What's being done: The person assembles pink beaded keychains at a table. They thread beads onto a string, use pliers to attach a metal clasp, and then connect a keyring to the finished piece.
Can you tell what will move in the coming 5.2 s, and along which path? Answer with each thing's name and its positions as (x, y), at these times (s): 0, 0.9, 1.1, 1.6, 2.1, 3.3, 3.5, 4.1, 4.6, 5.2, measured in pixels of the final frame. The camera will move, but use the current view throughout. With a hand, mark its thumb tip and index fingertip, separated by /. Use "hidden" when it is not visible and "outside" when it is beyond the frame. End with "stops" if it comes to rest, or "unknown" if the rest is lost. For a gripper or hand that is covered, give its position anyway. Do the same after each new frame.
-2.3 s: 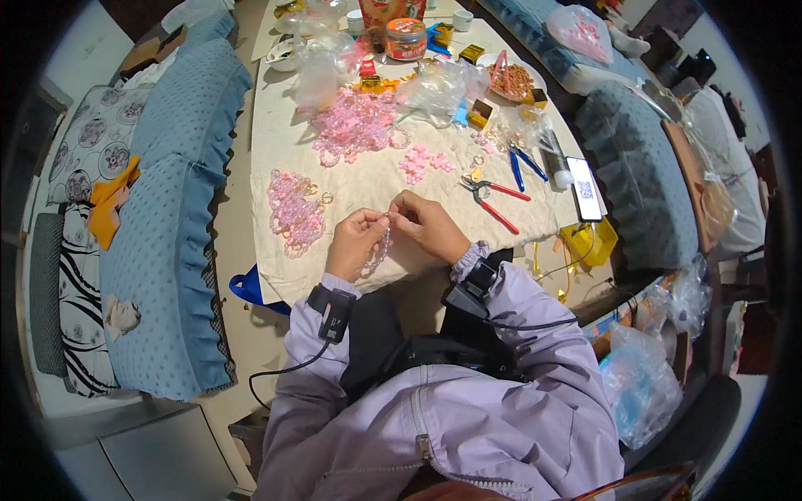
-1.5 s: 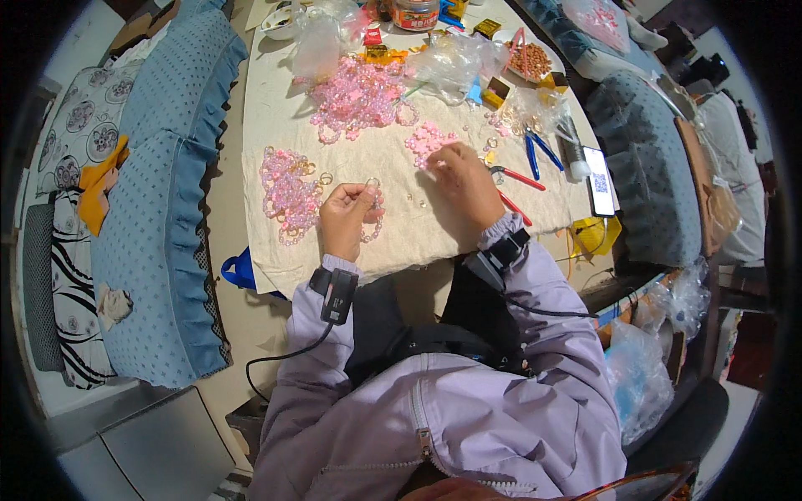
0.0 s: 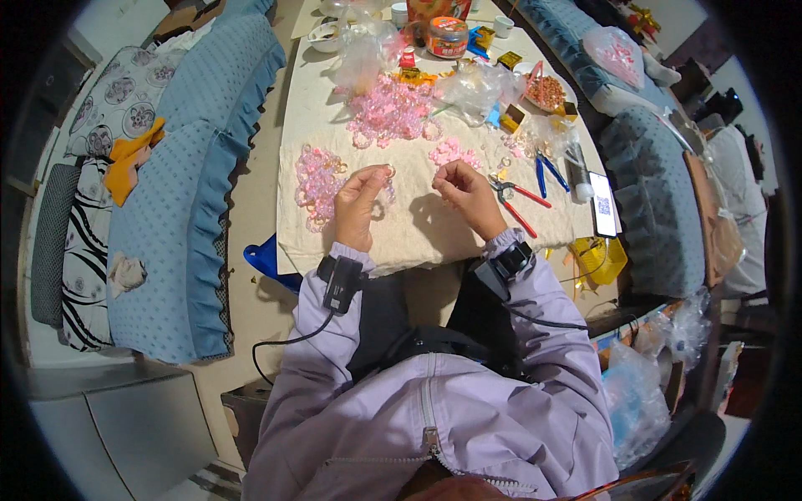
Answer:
pink beaded loop keychain: (385, 193) (418, 202) (419, 207) (426, 213) (415, 230) (417, 228) (420, 203) (410, 231) (415, 234) (419, 235)
left hand: (378, 173)/(384, 169) (401, 174)/(409, 174) (406, 179)/(413, 175) (423, 190)/(423, 189) (423, 197)/(422, 196) (422, 195)/(418, 192) (421, 195)/(416, 192) (417, 198)/(411, 194) (418, 201)/(410, 199) (421, 203)/(414, 200)
right hand: (437, 182)/(438, 180) (426, 179)/(427, 177) (430, 180)/(432, 177) (434, 184)/(436, 179) (434, 195)/(436, 185) (437, 204)/(438, 192) (433, 205)/(435, 195) stops

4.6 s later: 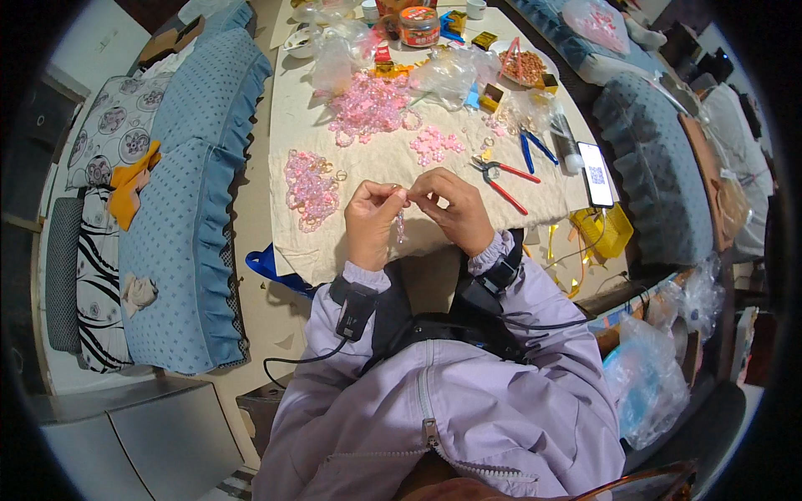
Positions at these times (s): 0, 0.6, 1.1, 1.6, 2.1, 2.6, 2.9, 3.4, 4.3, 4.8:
pink beaded loop keychain: (401, 223) (406, 224) (405, 217) (411, 224) (409, 219) (418, 192) (419, 192) (416, 198) (409, 221) (406, 225)
left hand: (400, 191)/(393, 190) (404, 192)/(398, 190) (405, 188)/(406, 188) (412, 196)/(410, 190) (413, 193)/(411, 190) (411, 185)/(408, 180) (407, 189)/(407, 179) (415, 189)/(403, 185) (405, 203)/(392, 204) (400, 211)/(389, 210)
right hand: (417, 200)/(415, 193) (415, 197)/(417, 188) (416, 195)/(416, 195) (417, 198)/(418, 199) (421, 191)/(421, 192) (422, 176)/(421, 178) (423, 172)/(422, 175) (421, 177)/(417, 180) (413, 202)/(412, 201) (446, 177)/(444, 176)

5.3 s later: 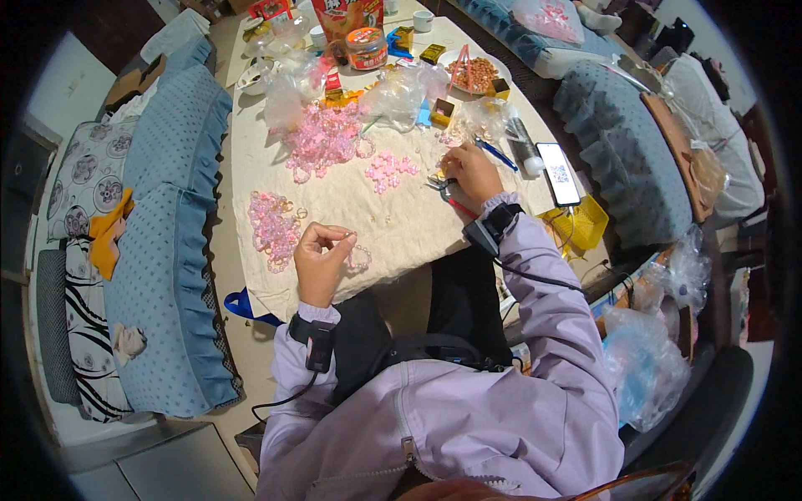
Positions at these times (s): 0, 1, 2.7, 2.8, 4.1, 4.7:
pink beaded loop keychain: (357, 258) (357, 261) (360, 246) (360, 246) (355, 238) (357, 248)
small pink flower charm: hidden (392, 183) (363, 232) (363, 231) (353, 220) hidden
left hand: (351, 238)/(339, 239) (348, 234)/(336, 234) (351, 226)/(339, 229) (351, 225)/(339, 228) (345, 221)/(339, 216) (357, 225)/(348, 219)
right hand: (452, 163)/(450, 158) (395, 185)/(396, 179) (365, 223)/(365, 222) (365, 223)/(365, 222) (362, 216)/(363, 205) (361, 225)/(363, 208)

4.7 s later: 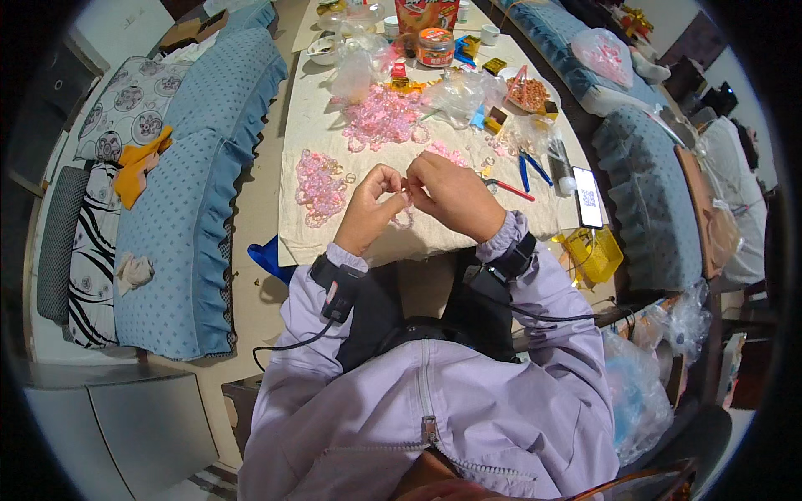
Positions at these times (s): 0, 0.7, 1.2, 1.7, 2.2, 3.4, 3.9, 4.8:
red-handled pliers: (504, 188) (504, 188) (493, 190) (470, 195) (435, 206) (436, 205) (436, 205) (440, 211)
left hand: (407, 196)/(399, 188) (405, 210)/(406, 203) (398, 203)/(397, 198) (393, 201)/(393, 198) (389, 199)/(389, 196) (387, 195)/(396, 192) (390, 193)/(403, 197) (401, 205)/(407, 199)
right hand: (412, 196)/(418, 180) (412, 207)/(418, 196) (495, 208)/(510, 179) (476, 215)/(477, 182) (454, 226)/(438, 188) (457, 228)/(440, 189) (462, 227)/(440, 187) (457, 236)/(442, 193)

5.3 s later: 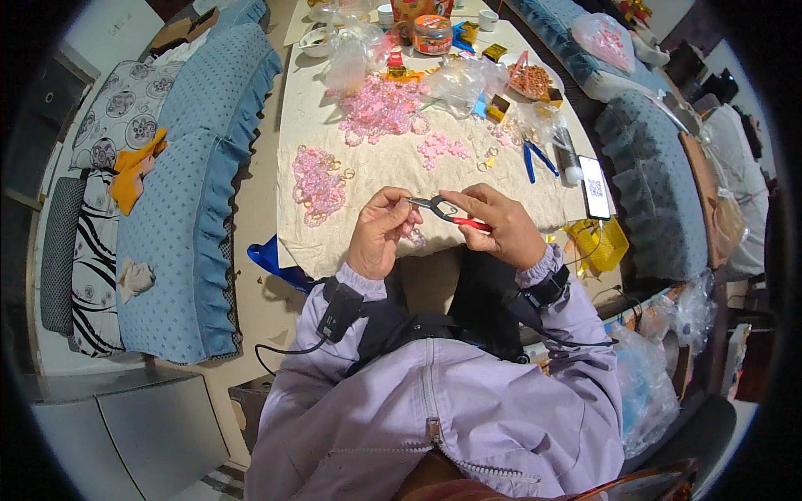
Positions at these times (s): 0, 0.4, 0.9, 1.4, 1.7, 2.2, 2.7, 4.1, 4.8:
pink beaded loop keychain: (412, 228) (417, 229) (412, 235) (407, 224) (402, 188) (401, 179) (410, 196) (380, 167) (349, 116)
red-handled pliers: (449, 210) (450, 211) (457, 206) (456, 205) (462, 201) (507, 185) (514, 190) stops
small pink flower charm: hidden hidden hidden (424, 196) (409, 187) (408, 175) (415, 176) hidden hidden
left hand: (403, 200)/(409, 196) (403, 201)/(411, 196) (406, 193)/(412, 191) (413, 193)/(409, 186) (403, 179)/(403, 175) (399, 164)/(396, 164) (404, 173)/(402, 170) (375, 146)/(371, 143) (337, 114)/(337, 106)
right hand: (464, 233)/(446, 191) (465, 235)/(448, 189) (461, 221)/(448, 192) (460, 219)/(448, 192) (470, 217)/(461, 181) (506, 196)/(514, 172) (407, 186)/(408, 169) (472, 188)/(477, 184) (473, 192)/(476, 191)

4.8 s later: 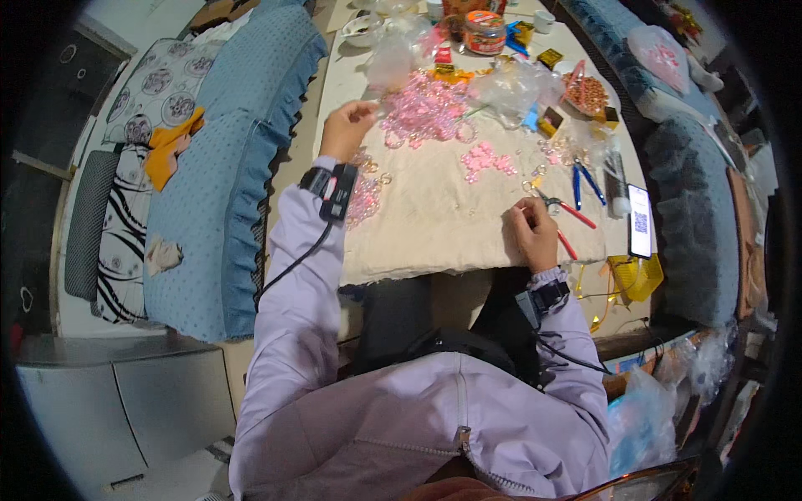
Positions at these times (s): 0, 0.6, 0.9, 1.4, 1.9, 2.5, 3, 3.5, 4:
pink beaded loop keychain: hidden hidden (364, 173) (376, 182) (437, 232) (434, 238) (436, 236) stops
left hand: (378, 111)/(378, 103) (369, 164)/(365, 165) (355, 149)/(359, 151) (360, 146)/(367, 151) (441, 196)/(442, 197) (443, 205)/(441, 203) (439, 209)/(439, 198) stops
right hand: (515, 211)/(518, 209) (511, 211)/(515, 209) (495, 210)/(498, 204) (475, 211)/(479, 208) (486, 208)/(489, 198) (469, 210)/(475, 206) (470, 212)/(473, 203) (468, 215)/(473, 208) (474, 205)/(479, 199)

